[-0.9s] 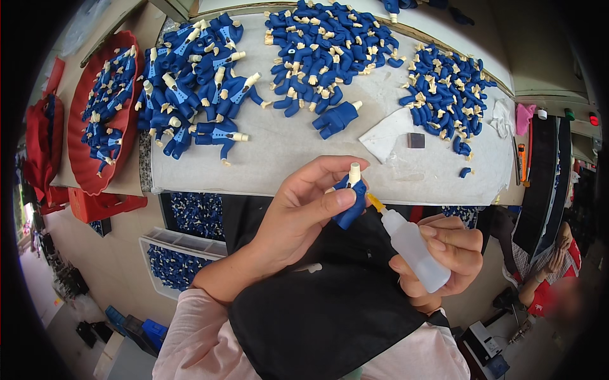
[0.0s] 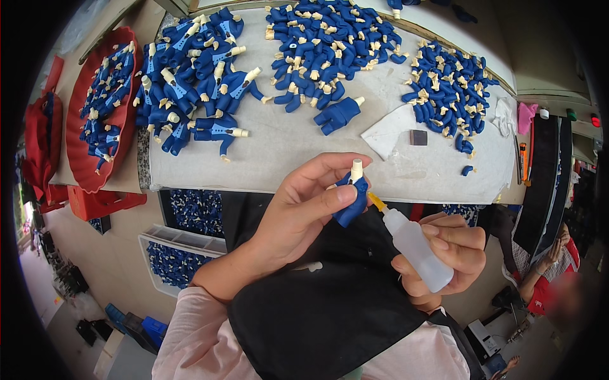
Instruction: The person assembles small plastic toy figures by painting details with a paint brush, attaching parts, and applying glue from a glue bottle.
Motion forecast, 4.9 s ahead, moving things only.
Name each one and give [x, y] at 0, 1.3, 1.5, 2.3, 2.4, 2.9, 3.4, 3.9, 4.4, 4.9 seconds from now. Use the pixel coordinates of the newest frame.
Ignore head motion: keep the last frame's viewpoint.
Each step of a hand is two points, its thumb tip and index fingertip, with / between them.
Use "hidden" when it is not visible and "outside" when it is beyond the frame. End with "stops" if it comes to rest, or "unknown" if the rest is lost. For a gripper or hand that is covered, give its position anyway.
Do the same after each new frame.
blue toy figure body: [351, 197] [341, 195] [357, 202] [391, 208] [388, 207] [388, 207] [386, 205] [383, 205] [384, 213] [383, 215]
glue bottle with yellow nozzle: [417, 249] [495, 212] [499, 204] [461, 235] [449, 238] [436, 243] [426, 248] [418, 254] [434, 241] [425, 242]
small blue toy arm: [467, 170] [467, 170] [467, 170] [435, 208] [421, 208] [409, 209] [405, 210] [402, 212] [404, 209] [398, 208]
left hand: [352, 192]/[364, 160] [332, 188]/[346, 155] [345, 193]/[361, 162] [387, 205]/[393, 177] [385, 204]/[390, 178] [389, 209]/[392, 184] [388, 211]/[393, 185] [386, 212]/[391, 190] [381, 212]/[388, 196] [378, 214]/[386, 200]
right hand: [378, 265]/[431, 243] [477, 211]/[509, 197] [486, 194]/[501, 185] [426, 215]/[438, 202] [414, 217]/[426, 201] [408, 219]/[415, 206] [408, 218]/[412, 207] [405, 221]/[411, 211] [400, 222]/[411, 206] [394, 220]/[405, 207]

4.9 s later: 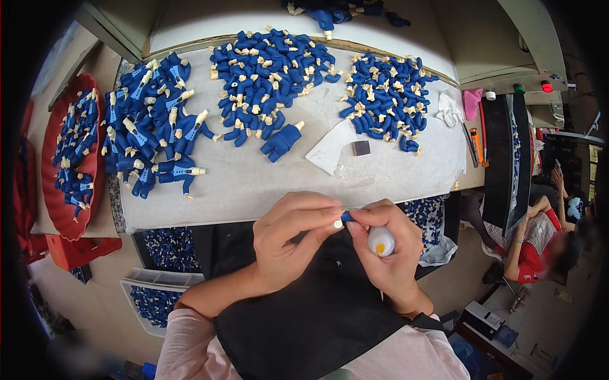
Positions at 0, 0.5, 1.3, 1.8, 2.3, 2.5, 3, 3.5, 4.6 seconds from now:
blue toy figure body: [337, 225] [339, 225] [325, 209] [339, 196] [332, 192] [338, 192] [323, 196] [331, 208] [315, 203]
glue bottle with yellow nozzle: [382, 241] [384, 235] [368, 221] [383, 205] [376, 197] [378, 201] [418, 216] [414, 215] [363, 215]
small blue toy arm: [348, 217] [351, 217] [339, 206] hidden hidden hidden [317, 180] [336, 200] [330, 199]
left hand: [333, 225]/[336, 212] [334, 227]/[338, 213] [329, 216]/[328, 197] [335, 203]/[335, 190] [338, 197]/[337, 182] [340, 200]/[340, 188] [310, 186]/[329, 173] [318, 202]/[326, 180] [318, 208]/[318, 191]
right hand: [348, 227]/[355, 214] [352, 226]/[357, 216] [345, 213]/[351, 209] [355, 202]/[359, 197] [352, 196]/[351, 189] [355, 200]/[359, 196] [385, 207]/[393, 174] [378, 211]/[385, 186] [335, 206]/[339, 200]

